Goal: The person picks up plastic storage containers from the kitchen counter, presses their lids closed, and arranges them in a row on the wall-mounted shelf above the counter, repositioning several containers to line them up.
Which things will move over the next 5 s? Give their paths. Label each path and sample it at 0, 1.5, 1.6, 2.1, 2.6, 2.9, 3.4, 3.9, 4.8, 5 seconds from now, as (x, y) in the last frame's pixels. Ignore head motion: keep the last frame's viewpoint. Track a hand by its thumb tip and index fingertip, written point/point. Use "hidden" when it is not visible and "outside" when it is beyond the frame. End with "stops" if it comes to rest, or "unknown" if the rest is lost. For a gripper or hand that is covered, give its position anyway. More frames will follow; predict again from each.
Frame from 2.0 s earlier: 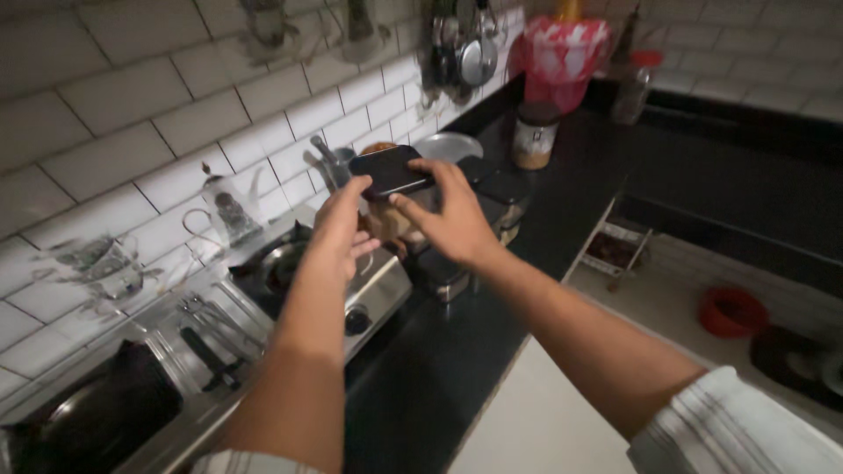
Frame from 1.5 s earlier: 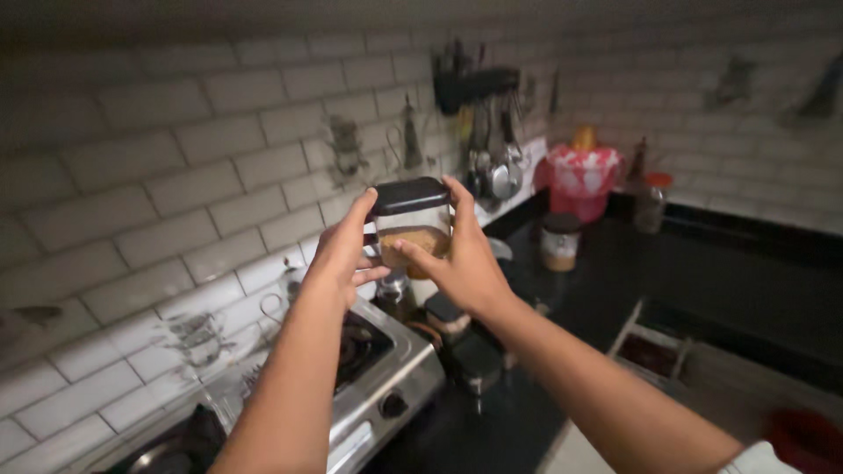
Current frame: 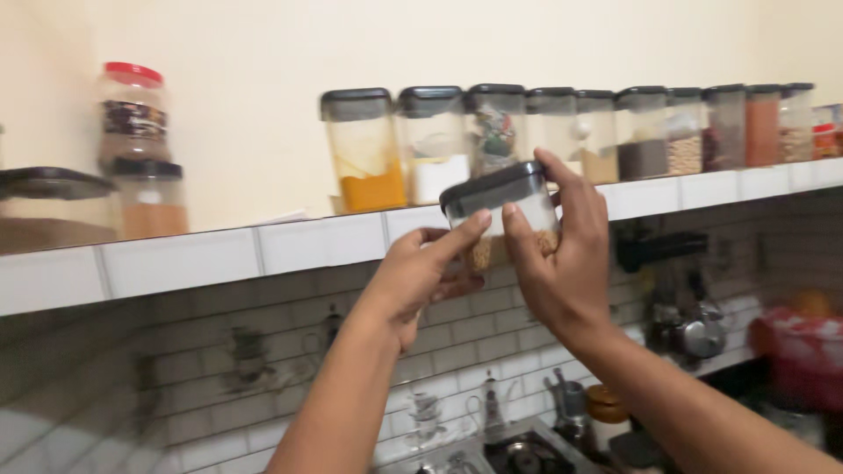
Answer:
black-lidded clear container of tan seeds: (502, 219) (323, 80) (316, 80) (304, 87) (297, 92) (299, 96) (274, 107) (274, 107) hidden hidden
black-lidded clear container of cinnamon sticks: hidden (214, 92) (217, 90) (228, 92) (224, 92) (229, 95) (188, 107) (188, 107) hidden hidden
left hand: (478, 219)/(468, 244) (295, 129)/(223, 77) (299, 131)/(229, 79) (264, 120)/(212, 74) (265, 121)/(205, 79) (261, 119)/(201, 85) (270, 116)/(222, 81) (301, 120)/(269, 90) (489, 160)/(461, 133) (529, 174)/(503, 149)
right hand: (511, 213)/(541, 154) (316, 72)/(361, 59) (310, 77)/(358, 63) (297, 92)/(342, 77) (293, 108)/(340, 86) (296, 109)/(335, 91) (313, 107)/(346, 95) (323, 125)/(351, 113) (522, 175)/(545, 160) (566, 191)/(586, 175)

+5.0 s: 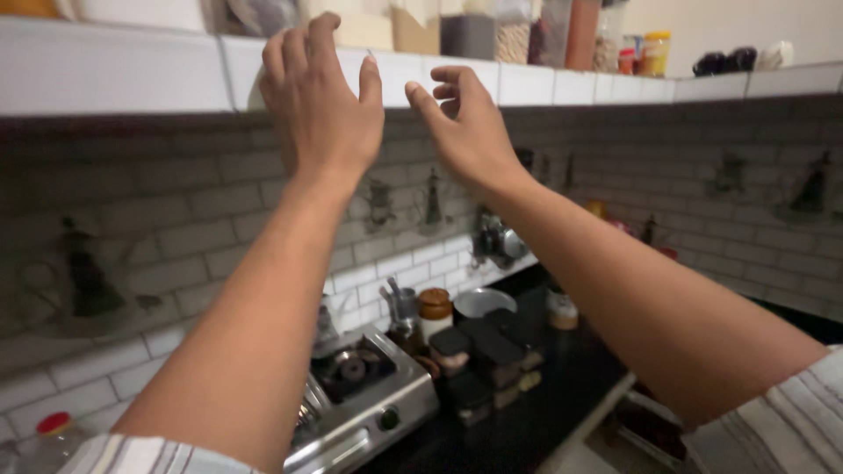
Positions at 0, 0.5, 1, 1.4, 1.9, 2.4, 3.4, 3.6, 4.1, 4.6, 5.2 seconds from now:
left hand: (370, 63)/(335, 21) (459, 151)/(436, 125) (488, 234)/(470, 214) (483, 295)/(467, 280) (484, 345)/(468, 333) (496, 362)/(479, 358) (494, 374)/(483, 380) (492, 374)/(476, 376) (482, 371)/(480, 380) (483, 354)/(484, 365) (489, 349)/(486, 360)
right hand: (411, 90)/(436, 75) (490, 175)/(506, 164) (514, 232)/(526, 225) (517, 286)/(529, 285) (515, 346)/(530, 344) (520, 376)/(548, 378) (527, 376)/(525, 394) (533, 366)/(529, 395) (507, 358)/(516, 377) (507, 354)/(514, 370) (515, 352)/(518, 369)

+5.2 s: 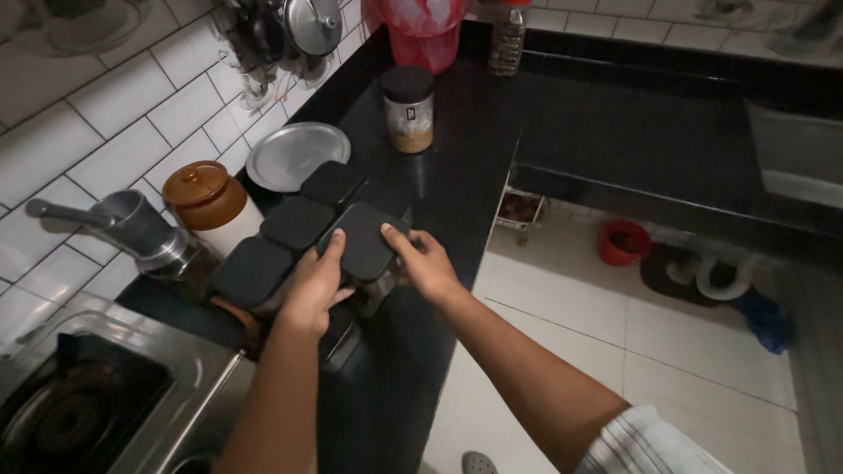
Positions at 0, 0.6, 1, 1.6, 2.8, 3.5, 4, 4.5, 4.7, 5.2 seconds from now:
black-lidded clear container of dark brown spice: (364, 250) (367, 257) (360, 258) (359, 262) (334, 261) (339, 265) (342, 267) (334, 270) (329, 262) (266, 266)
left hand: (338, 232)/(340, 240) (323, 242)/(326, 259) (317, 244)/(325, 260) (310, 253)/(318, 276) (320, 244)/(303, 262) (327, 247)/(307, 262) (328, 251)/(305, 268) (316, 251)/(311, 261) (298, 244)/(300, 257) (173, 234)/(246, 235)
right hand: (387, 227)/(397, 240) (385, 235)/(397, 249) (378, 239)/(396, 249) (379, 241)/(398, 252) (382, 220)/(425, 196) (380, 223)/(429, 207) (386, 221)/(430, 212) (367, 207)/(400, 171) (348, 201)/(352, 182) (287, 226)/(271, 179)

